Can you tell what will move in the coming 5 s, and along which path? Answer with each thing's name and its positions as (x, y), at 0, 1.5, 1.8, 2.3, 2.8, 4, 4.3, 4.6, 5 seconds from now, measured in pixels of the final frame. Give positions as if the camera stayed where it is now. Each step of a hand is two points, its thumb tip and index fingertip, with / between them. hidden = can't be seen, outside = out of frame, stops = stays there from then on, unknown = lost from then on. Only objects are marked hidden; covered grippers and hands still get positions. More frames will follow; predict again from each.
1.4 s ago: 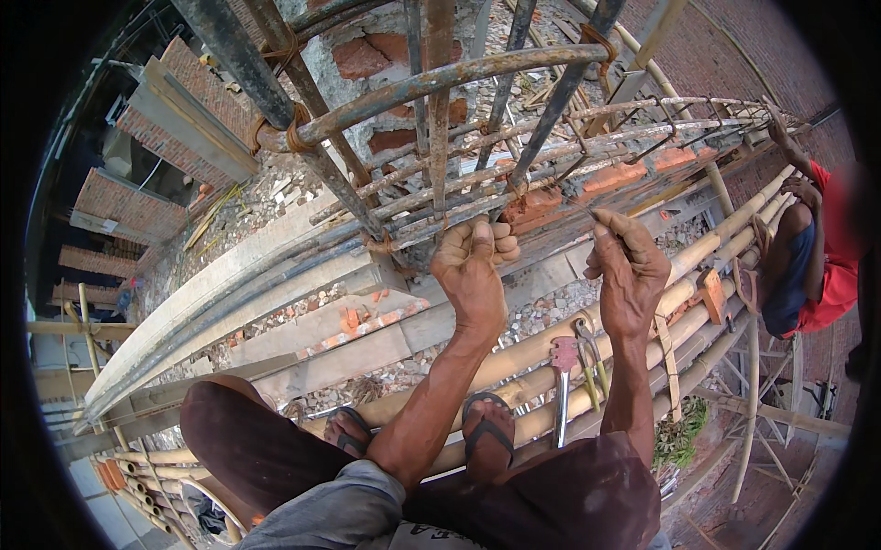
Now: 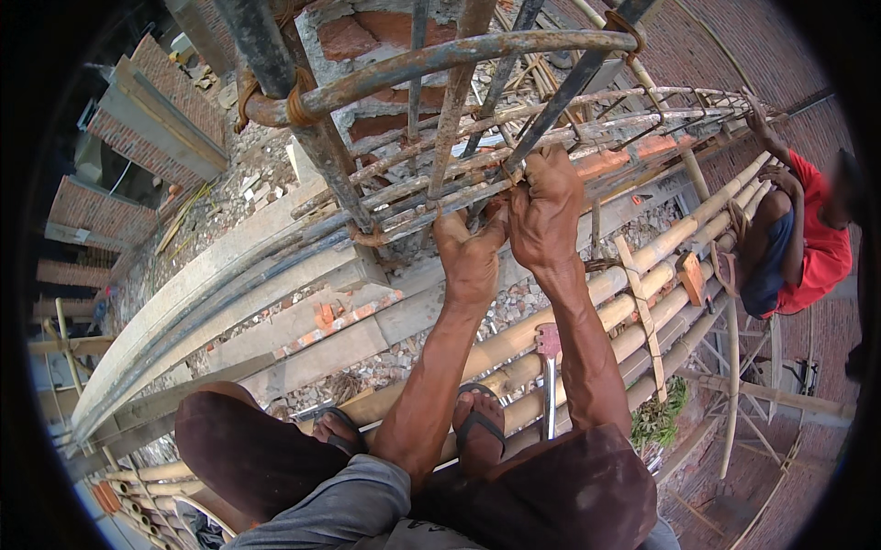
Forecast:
left hand: (512, 215)/(486, 182) (461, 230)/(467, 211) (452, 227)/(456, 222) (448, 238)/(461, 186) (471, 224)/(478, 208) (469, 220)/(482, 202) (468, 210)/(471, 179) (467, 215)/(471, 184) (456, 211)/(466, 178)
right hand: (512, 179)/(519, 175) (509, 180)/(490, 153) (506, 171)/(499, 160) (507, 175)/(491, 144) (505, 169)/(491, 144) (502, 167)/(492, 147) (505, 171)/(498, 163) (503, 202)/(509, 181) (469, 187)/(486, 168)

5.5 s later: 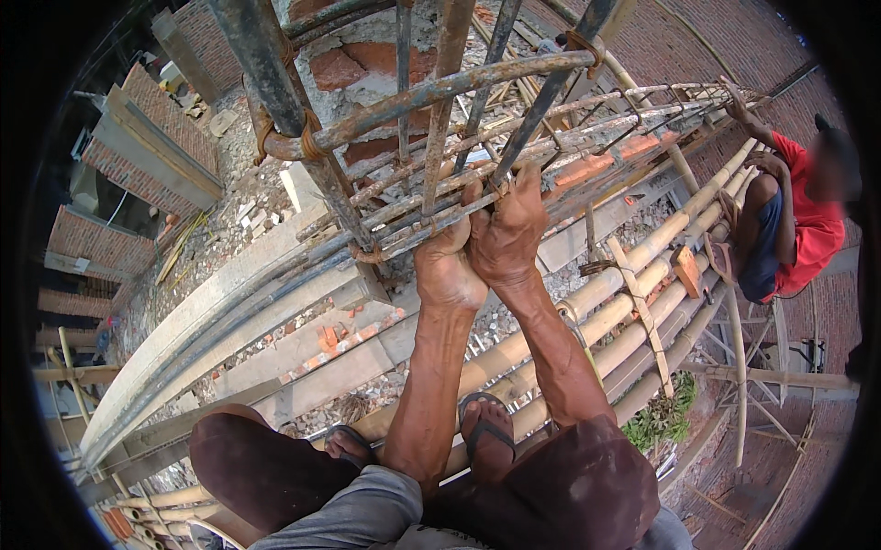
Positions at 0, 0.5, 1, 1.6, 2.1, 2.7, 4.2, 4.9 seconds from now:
pincers with green handles: (578, 338) (578, 338) (578, 338) (578, 338) (570, 334) (575, 336) (568, 194) (568, 191)
short piece of tie wire: (498, 187) (500, 188) (501, 187) (501, 184) (502, 185) hidden (520, 173) (522, 168)
left hand: (456, 210)/(449, 173) (452, 217)/(459, 183) (450, 218)/(457, 183) (448, 215)/(468, 186) (458, 214)/(467, 194) (509, 212)/(496, 184) (507, 203)/(487, 180) (525, 197)/(508, 188)
right hand: (474, 189)/(485, 176) (471, 196)/(494, 177) (470, 190)/(489, 179) (472, 184)/(479, 189) (555, 347)/(584, 312) (568, 352)/(585, 334) (600, 205)/(591, 177) (595, 209)/(597, 194)

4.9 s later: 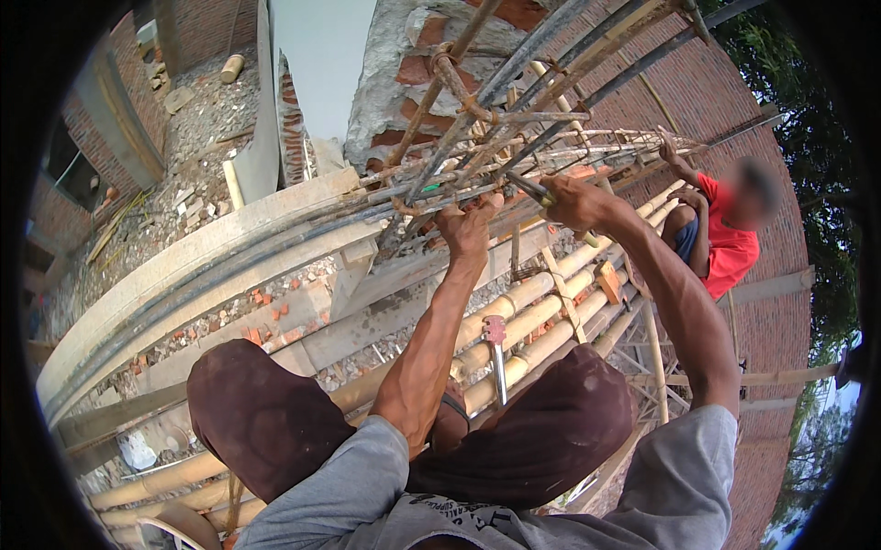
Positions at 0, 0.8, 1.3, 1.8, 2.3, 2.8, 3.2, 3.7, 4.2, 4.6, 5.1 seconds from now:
pincers with green handles: (538, 192) (542, 187) (541, 180) (548, 188) (542, 189) (539, 193) (537, 189) (535, 205) (537, 196) (551, 215) (558, 208)
left hand: (495, 198)/(482, 191) (492, 203)/(481, 190) (492, 206)/(483, 195) (492, 204)/(482, 189) (494, 205)/(478, 188) (492, 207)/(484, 196) (491, 206)/(482, 193) (490, 208)/(479, 192) (492, 206)/(481, 189) (494, 210)/(485, 193) (528, 205)/(544, 199)
right hand: (549, 211)/(550, 201) (551, 204)/(554, 195) (559, 187)/(555, 185) (559, 202)/(557, 199) (560, 204)/(558, 202) (555, 200)/(549, 194) (554, 198)/(552, 196) (555, 218)/(532, 188) (557, 206)/(550, 197) (535, 218)/(545, 212) (545, 225)/(546, 215)

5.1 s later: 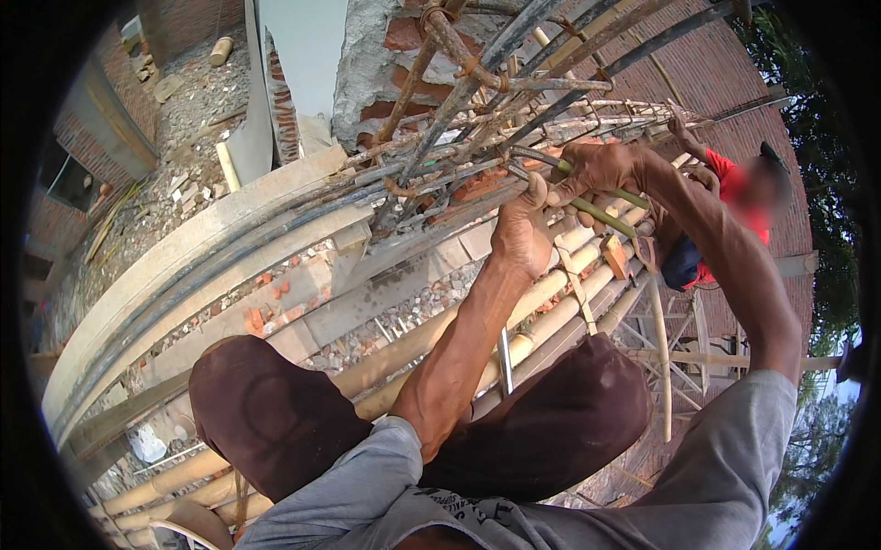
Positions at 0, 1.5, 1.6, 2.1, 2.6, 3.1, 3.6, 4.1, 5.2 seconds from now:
pincers with green handles: (570, 186) (560, 195) (556, 201) (557, 174) (559, 193) (557, 192) (559, 181) (561, 177) (564, 175)
left hand: (536, 182)/(552, 174) (562, 162)/(582, 170) (564, 176)/(572, 179) (544, 158)/(581, 150) (541, 159)/(564, 159) (537, 180)/(551, 171) (545, 177)/(560, 154) (550, 139)/(561, 153) (553, 143)/(568, 151)
right hand: (554, 203)/(555, 191) (592, 216)/(597, 192) (584, 236)/(587, 199) (594, 221)/(607, 158) (579, 220)/(595, 219) (568, 228)/(585, 213) (581, 209)/(591, 208) (595, 202)/(603, 180) (609, 207)/(610, 179)

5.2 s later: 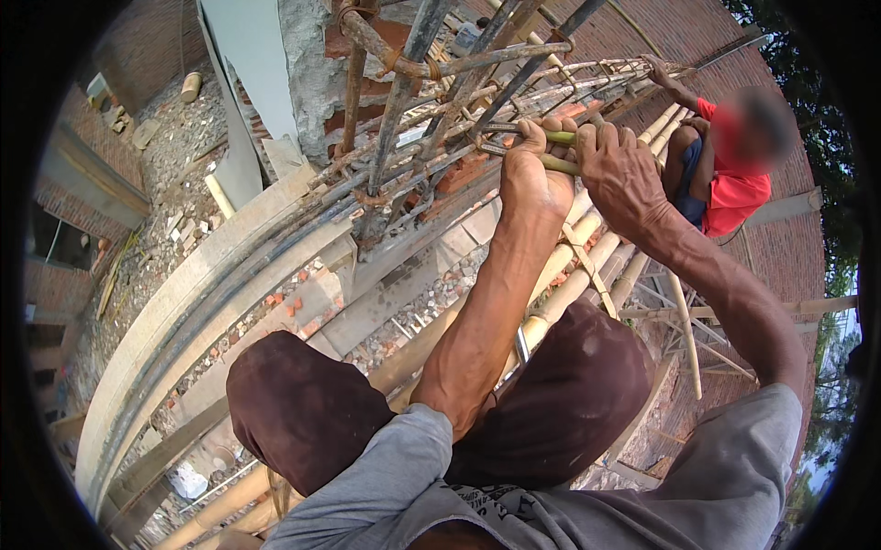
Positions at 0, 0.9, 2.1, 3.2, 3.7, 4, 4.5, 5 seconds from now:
pincers with green handles: (545, 148) (541, 175) hidden hidden hidden hidden hidden hidden
steel rebar bender with pink head: (522, 338) (522, 338) (522, 338) hidden hidden hidden (376, 343) outside
left hand: (527, 118)/(545, 124) (540, 181)/(531, 188) (423, 397)/(425, 359) (277, 486)/(267, 487) outside outside outside unknown
right hand: (599, 175)/(595, 145) (578, 200)/(583, 194) (520, 330)/(531, 324) (536, 281)/(535, 266) (553, 271)/(544, 254) (574, 307)/(557, 289) (450, 380)/(433, 346) outside

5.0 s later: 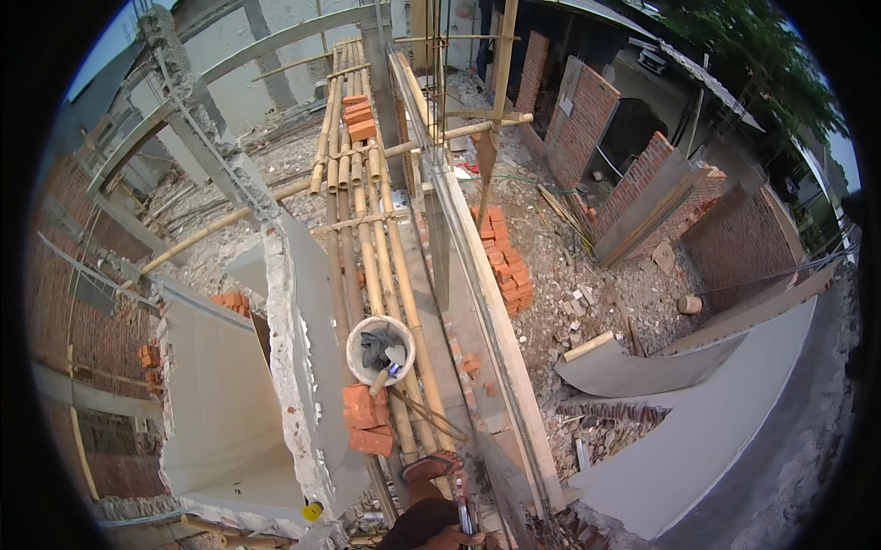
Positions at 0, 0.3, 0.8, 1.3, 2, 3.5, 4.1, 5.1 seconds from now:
pincers with green handles: hidden outside outside outside (500, 538) (543, 437) hidden (412, 281)
steel rebar bender with pink head: (464, 509) (465, 536) outside outside (491, 527) (532, 444) hidden (414, 285)
left hand: (484, 529)/(496, 528) outside (317, 520)/(313, 520) outside (413, 492)/(416, 485) (192, 389)/(197, 400) (273, 157)/(275, 165) (442, 43)/(424, 28)
right hand: (471, 540)/(475, 531) outside outside outside outside/(501, 544) (525, 448)/(529, 458) (479, 372)/(486, 383) (386, 287)/(390, 293)

